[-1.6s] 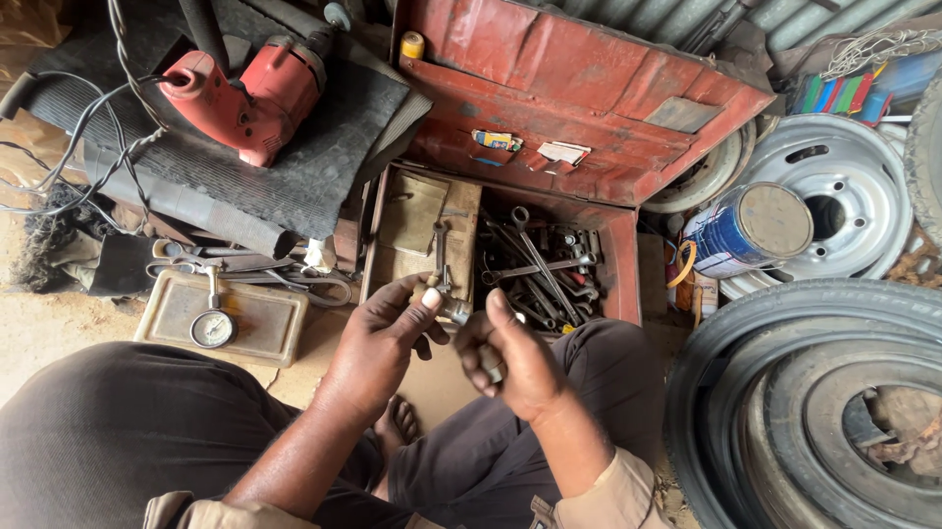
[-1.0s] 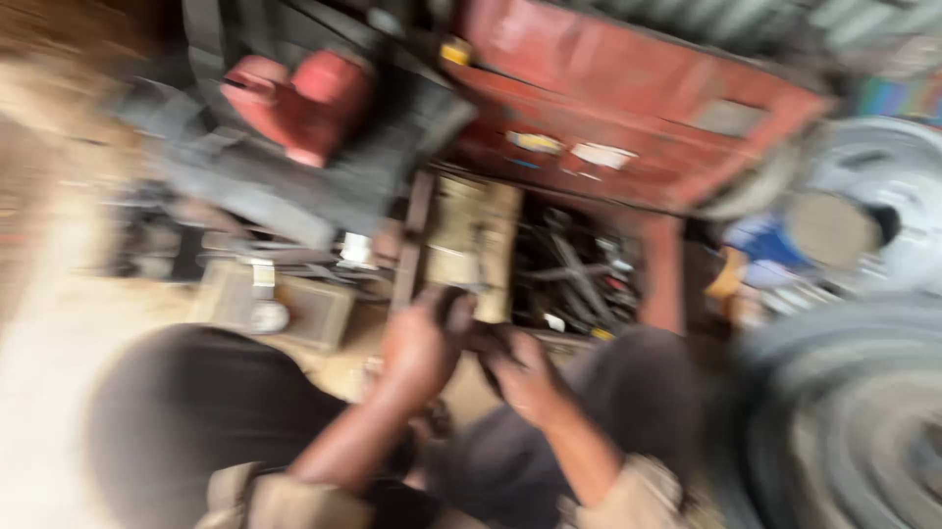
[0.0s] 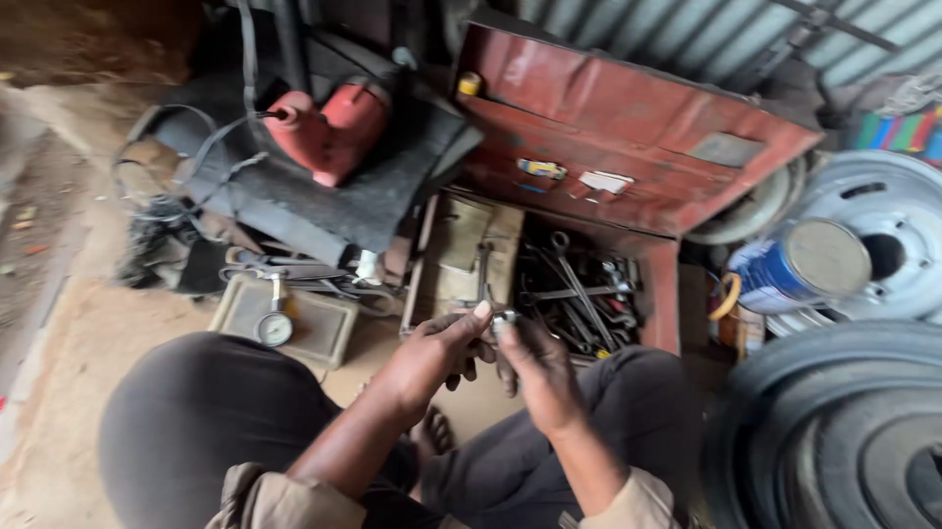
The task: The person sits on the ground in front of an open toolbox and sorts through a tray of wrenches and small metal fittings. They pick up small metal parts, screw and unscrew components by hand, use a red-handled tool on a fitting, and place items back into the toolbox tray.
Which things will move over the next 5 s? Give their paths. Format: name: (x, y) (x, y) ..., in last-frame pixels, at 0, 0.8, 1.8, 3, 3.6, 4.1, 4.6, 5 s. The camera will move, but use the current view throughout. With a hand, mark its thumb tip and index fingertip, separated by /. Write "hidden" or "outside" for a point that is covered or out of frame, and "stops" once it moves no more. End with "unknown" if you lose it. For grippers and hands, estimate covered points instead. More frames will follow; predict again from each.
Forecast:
hexagonal metal fitting: (502, 322) (538, 321) (524, 318) (542, 326) (534, 325) (523, 328) (510, 325) (518, 330)
steel hose coupler: hidden (486, 313) (494, 318) (489, 315) (475, 321) (485, 332) stops
left hand: (483, 309)/(491, 342) (490, 319)/(489, 307) (498, 334)/(496, 314) (492, 326)/(492, 316) (472, 324)/(477, 320) (508, 342)/(508, 332) (507, 343)/(507, 317) (514, 349)/(518, 324)
right hand: (510, 332)/(490, 333) (553, 328)/(545, 303) (527, 332)/(527, 305) (566, 324)/(541, 309) (535, 340)/(532, 313) (524, 347)/(520, 317) (532, 339)/(525, 317) (541, 340)/(515, 313)

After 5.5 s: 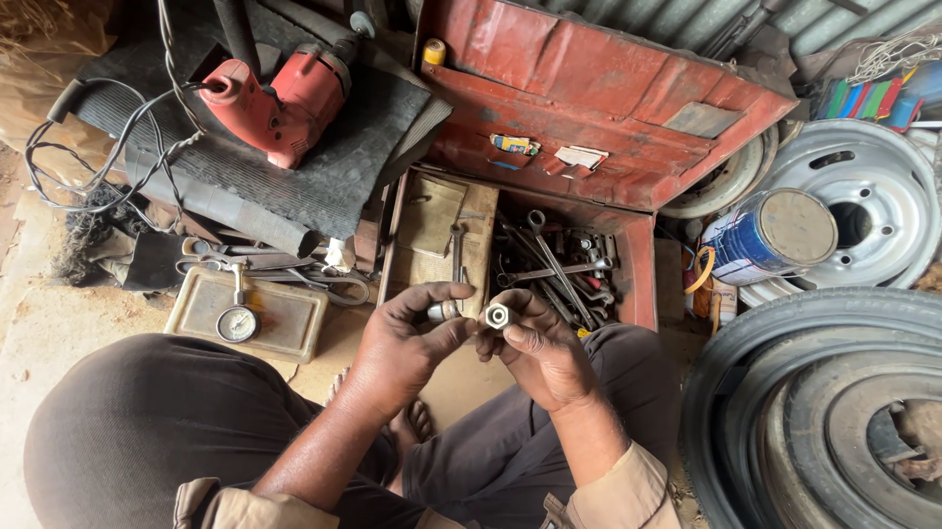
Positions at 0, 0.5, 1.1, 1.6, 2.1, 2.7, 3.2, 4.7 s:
hexagonal metal fitting: (497, 316) (497, 319) (499, 320) (489, 322) (457, 333) (468, 323) (495, 315) (495, 318)
steel hose coupler: (443, 310) (441, 300) (435, 305) (428, 307) (399, 282) (413, 284) hidden hidden
left hand: (471, 328)/(470, 297) (428, 302)/(457, 285) (433, 305)/(445, 294) (423, 284)/(449, 289) (411, 296)/(408, 264) (423, 293)/(420, 269) (457, 299)/(457, 317) (463, 304)/(464, 322)
right hand: (514, 330)/(497, 307) (518, 328)/(496, 308) (522, 326)/(496, 310) (507, 335)/(493, 311) (475, 344)/(459, 328) (485, 336)/(469, 317) (510, 328)/(495, 305) (490, 337)/(492, 300)

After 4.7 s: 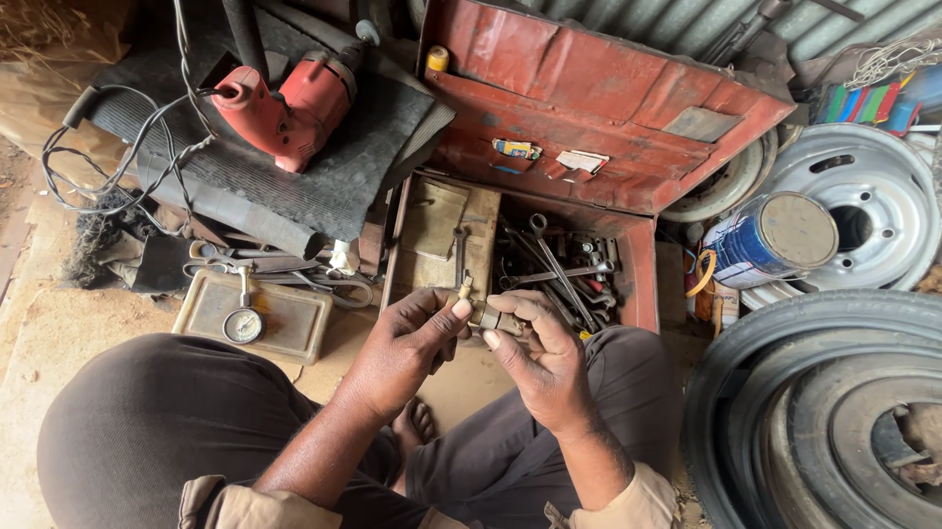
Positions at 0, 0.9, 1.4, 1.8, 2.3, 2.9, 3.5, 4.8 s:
hexagonal metal fitting: (497, 319) (499, 319) (520, 308) (499, 313) (501, 315) (493, 333) (530, 324) hidden
brass valve fitting: (464, 297) (462, 299) (471, 301) (444, 307) (438, 297) (437, 287) (473, 313) hidden
left hand: (466, 305)/(467, 323) (469, 310)/(467, 324) (478, 317)/(473, 290) (454, 324)/(450, 291) (452, 309)/(444, 295) (436, 288)/(438, 294) (461, 337)/(473, 327) (566, 321)/(563, 303)
right hand: (492, 338)/(494, 302) (493, 335)/(494, 305) (521, 324)/(522, 293) (518, 320)/(500, 298) (522, 320)/(497, 308) (515, 320)/(484, 331) (528, 331)/(527, 307) (587, 259)/(589, 243)

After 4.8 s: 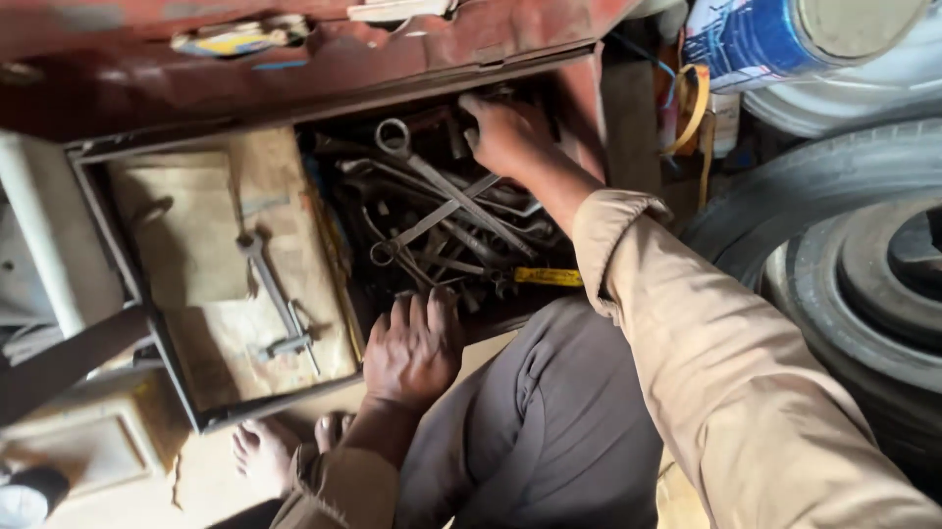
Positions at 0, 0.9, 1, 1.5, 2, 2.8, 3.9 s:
red-handled screwdriver: hidden (448, 145) (438, 150) (475, 268) (454, 262) hidden hidden
right hand: (469, 130)/(463, 97) (473, 183)/(475, 173) (470, 182)/(465, 166) (468, 229)/(450, 203) (441, 161)/(441, 145) (455, 222)/(438, 191) (435, 156)/(427, 138)

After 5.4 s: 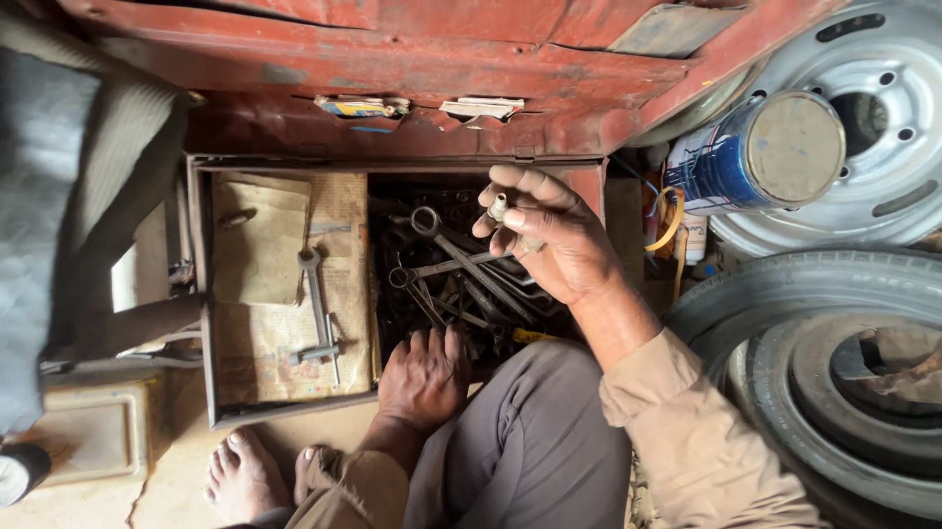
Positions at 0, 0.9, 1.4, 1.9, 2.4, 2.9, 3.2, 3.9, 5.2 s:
hexagonal metal fitting: (530, 242) (461, 457) (442, 527) outside (500, 415) hidden hidden hidden hidden
brass valve fitting: hidden (247, 460) (223, 469) (205, 473) (252, 416) hidden hidden hidden hidden
steel hose coupler: hidden (272, 507) (269, 515) (257, 522) (282, 456) hidden hidden hidden hidden
small metal hose nipple: (499, 207) (414, 406) (386, 476) (382, 484) (479, 368) hidden hidden hidden hidden
large ring spanner: (471, 264) (471, 264) (471, 264) (471, 264) (471, 264) (471, 264) (471, 264) (471, 264) (476, 285)
slim ring spanner: (445, 266) (445, 266) (445, 266) (445, 266) (445, 266) (445, 266) (469, 258) (441, 274) hidden
left hand: (459, 357)/(447, 332) (188, 455)/(259, 463) (158, 462)/(255, 464) (137, 474)/(250, 454) (232, 426)/(267, 418) (461, 361)/(450, 353) (460, 343)/(452, 331) stops
right hand: (516, 216)/(499, 176) (445, 413)/(422, 390) (423, 478)/(390, 456) (419, 470)/(383, 475) (507, 383)/(491, 363) (573, 242)/(566, 231) (535, 235)/(533, 230) (485, 249)/(475, 230) (470, 323)/(489, 287)

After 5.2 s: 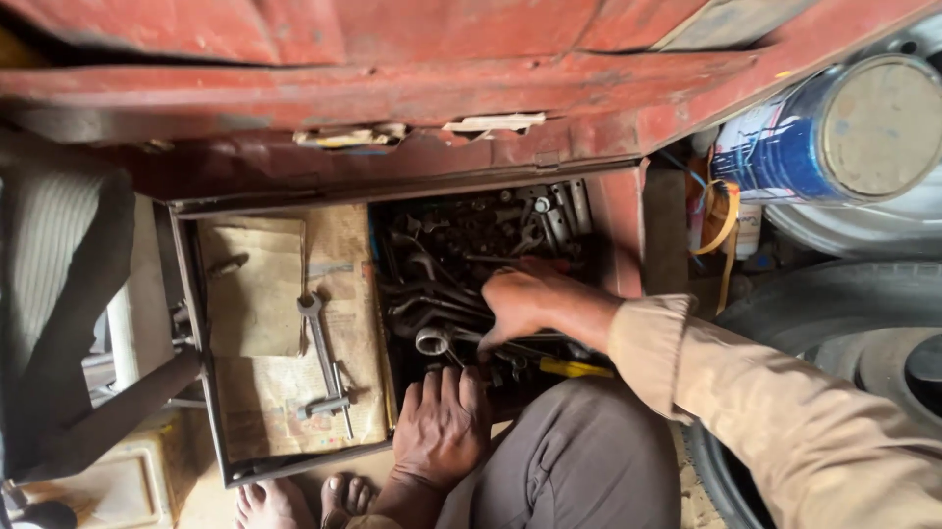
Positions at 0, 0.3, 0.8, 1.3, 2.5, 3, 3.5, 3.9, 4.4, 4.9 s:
green-handled screwdriver: hidden hidden hidden hidden (438, 215) (465, 264) (483, 267) (499, 269) (519, 272) (519, 272)
left hand: (475, 395)/(464, 373) (473, 389)/(462, 368) (500, 372)/(486, 296) (492, 365)/(475, 290) (493, 367)/(474, 294) (493, 363)/(475, 292) (492, 362)/(475, 295) (494, 358)/(476, 288) (489, 363)/(473, 297) (488, 366)/(473, 296)
right hand: (486, 356)/(506, 310) (512, 324)/(509, 320) (517, 323)/(515, 318) (514, 289)/(496, 284) (463, 231)/(448, 207) (501, 264)/(491, 247) (468, 243)/(462, 223) (470, 254)/(474, 251) (522, 259)/(518, 259) (526, 216)/(523, 210)

